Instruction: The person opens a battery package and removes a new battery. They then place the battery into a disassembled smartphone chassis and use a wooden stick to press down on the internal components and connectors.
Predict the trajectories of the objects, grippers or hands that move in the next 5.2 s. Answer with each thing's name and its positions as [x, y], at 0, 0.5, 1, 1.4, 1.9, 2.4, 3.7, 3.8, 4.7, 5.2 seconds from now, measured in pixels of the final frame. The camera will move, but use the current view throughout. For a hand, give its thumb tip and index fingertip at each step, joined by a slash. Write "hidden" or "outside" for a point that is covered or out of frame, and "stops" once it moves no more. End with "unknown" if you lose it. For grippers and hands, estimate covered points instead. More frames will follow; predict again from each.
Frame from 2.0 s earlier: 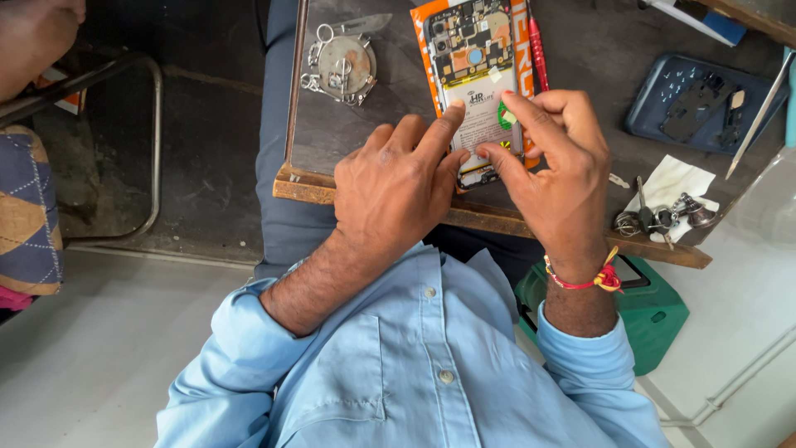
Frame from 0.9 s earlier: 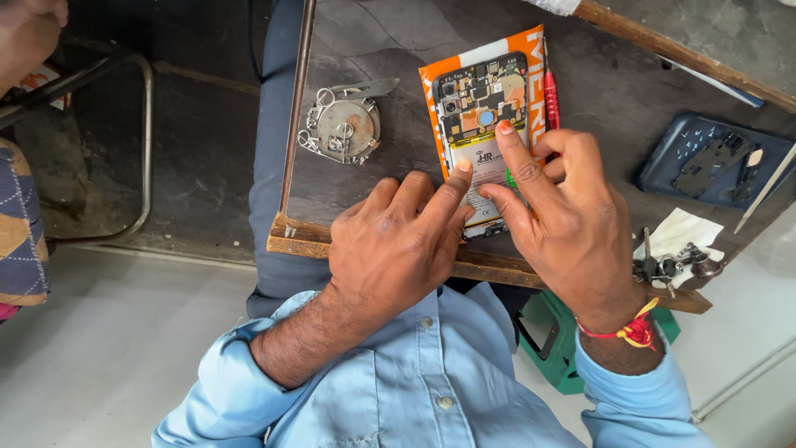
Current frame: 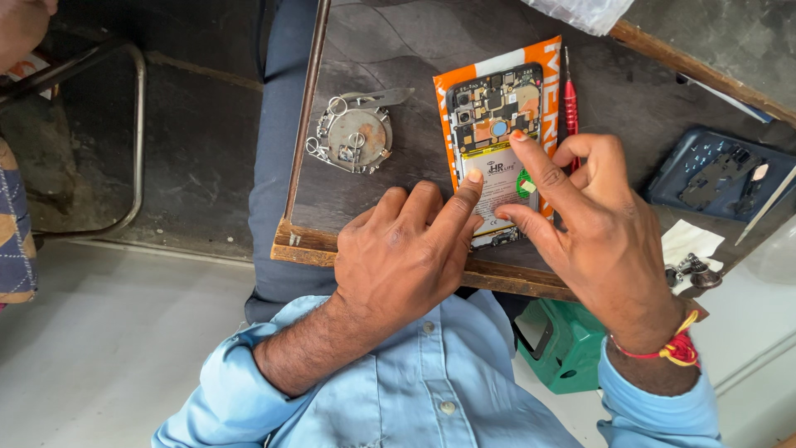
left hand: [475, 224]/[478, 173] [469, 228]/[476, 172] [462, 224]/[475, 171] [450, 220]/[470, 165] [469, 219]/[464, 153] [476, 252]/[454, 156] [474, 246]/[455, 156] stops
right hand: [501, 217]/[515, 139] [543, 194]/[567, 146] [513, 143]/[534, 125] [523, 138]/[532, 125] [528, 172]/[548, 144] [545, 156]/[546, 131] [548, 132]/[507, 128] [550, 130]/[504, 126] [536, 151]/[513, 138] [575, 132]/[534, 121]

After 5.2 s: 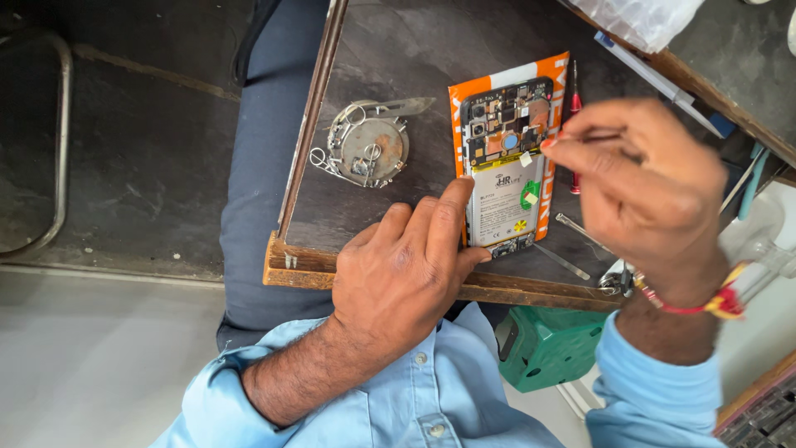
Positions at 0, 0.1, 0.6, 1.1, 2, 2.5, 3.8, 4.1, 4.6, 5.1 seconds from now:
opened smartphone with battery: [506, 168] [506, 166] [507, 164] [512, 165] [513, 167] [518, 184] [510, 315] [496, 296] [499, 292] [495, 290]
small white connector cover: [525, 159] [525, 159] hidden hidden hidden hidden [529, 278] [517, 262] [527, 285] [520, 274]
left hand: [482, 261]/[462, 176] [484, 259]/[464, 175] [482, 250]/[466, 180] [482, 247]/[472, 182] [482, 249]/[474, 182] [468, 272]/[470, 198] [451, 175]/[616, 253] [441, 163]/[585, 233] [461, 163]/[579, 223] [455, 161]/[569, 212]
right hand: [584, 150]/[550, 141] [567, 164]/[535, 150] [557, 180]/[521, 150] [558, 180]/[528, 156] [553, 191]/[535, 163] [468, 244]/[587, 188] [574, 356]/[594, 368] [542, 323]/[557, 332] [539, 309]/[547, 312] [531, 303]/[537, 305]

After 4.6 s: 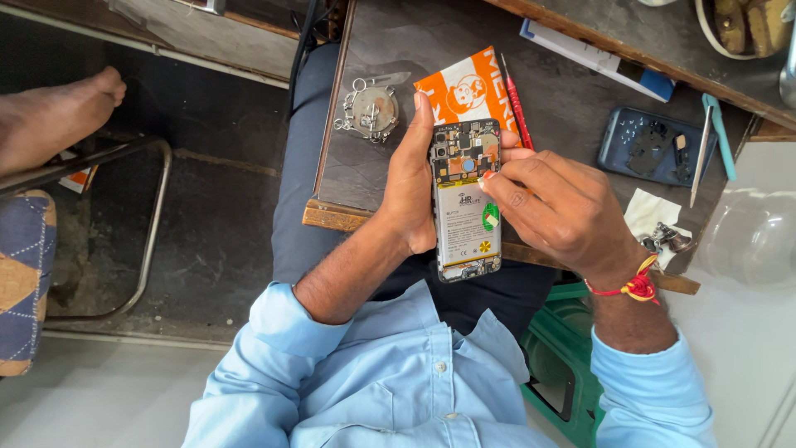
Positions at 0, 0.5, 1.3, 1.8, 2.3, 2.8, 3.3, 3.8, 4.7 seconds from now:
small white connector cover: [483, 183] [478, 181] [478, 182] [476, 178] [477, 179] [480, 180] [491, 182] [489, 178] [525, 179]
left hand: [410, 97]/[507, 133] [406, 97]/[498, 127] [417, 99]/[487, 113] [412, 101]/[493, 122] [424, 99]/[492, 121] [427, 101]/[489, 119] [424, 104]/[493, 131] [428, 105]/[492, 123] [421, 103]/[505, 134]
right hand: [493, 193]/[488, 177] [490, 196]/[484, 181] [478, 184]/[494, 176] [482, 186]/[490, 182] [482, 181]/[492, 175] [483, 182]/[496, 174] [487, 182]/[504, 172] [486, 173]/[497, 166] [533, 168]/[542, 170]

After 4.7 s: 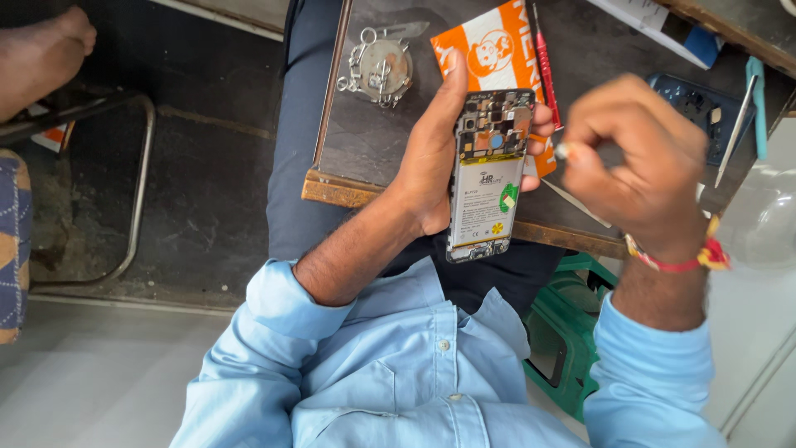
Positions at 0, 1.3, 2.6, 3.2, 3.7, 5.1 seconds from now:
left hand: [445, 58]/[540, 98] [409, 71]/[526, 108] [421, 74]/[520, 94] [419, 73]/[518, 93] [418, 73]/[515, 93] [423, 78]/[519, 93]
right hand: [572, 140]/[582, 141] [501, 167]/[526, 148] [509, 179]/[496, 153] [518, 177]/[502, 149] stops

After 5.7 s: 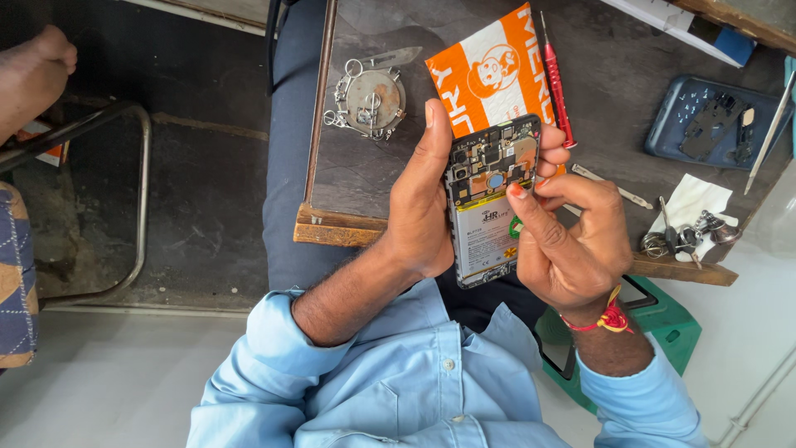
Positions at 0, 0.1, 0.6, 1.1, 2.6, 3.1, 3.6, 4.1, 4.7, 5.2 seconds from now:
opened smartphone with battery: [493, 199] [494, 200] [492, 203] [490, 208] [498, 209] [498, 209] [500, 207] [497, 211] [495, 225] [490, 259]
left hand: [422, 108]/[528, 119] [424, 107]/[529, 123] [422, 108]/[533, 131] [421, 112]/[533, 138] [436, 122]/[535, 142] [439, 118]/[538, 145] unknown
right hand: [538, 204]/[514, 188] [540, 206]/[515, 189] [544, 208]/[517, 191] [544, 215]/[516, 201] [527, 200]/[523, 167] [529, 202]/[525, 172] [530, 200]/[525, 169] [561, 207]/[529, 172] [524, 229]/[523, 198] [506, 270]/[536, 221]

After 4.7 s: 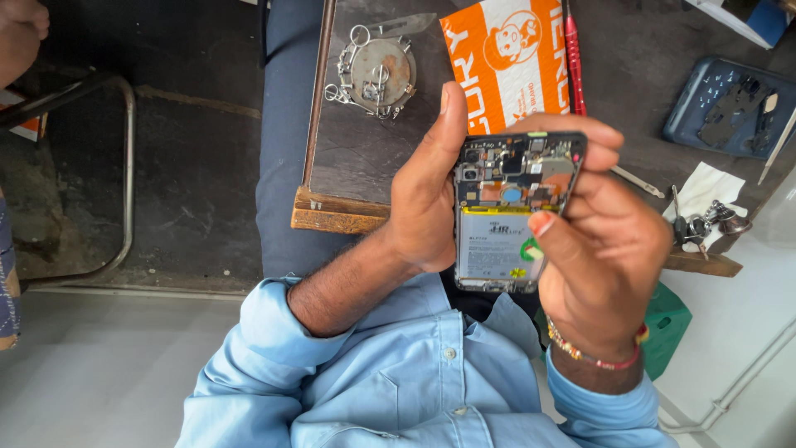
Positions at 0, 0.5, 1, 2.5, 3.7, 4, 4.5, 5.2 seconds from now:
opened smartphone with battery: [510, 212] [505, 248] [511, 224] [501, 201] [505, 206] [503, 205] [503, 205] [503, 198]
left hand: [441, 84]/[579, 151] [456, 85]/[599, 206] [448, 86]/[576, 165] [419, 80]/[550, 103] [429, 83]/[555, 120] [430, 81]/[549, 123] [421, 80]/[554, 108] [431, 76]/[552, 110]
right hand: [542, 217]/[540, 183] [521, 260]/[555, 208] [544, 218]/[539, 180] [592, 227]/[601, 177] [508, 240]/[546, 194] [515, 240]/[548, 193] [590, 238]/[574, 183] [549, 182]/[562, 145]

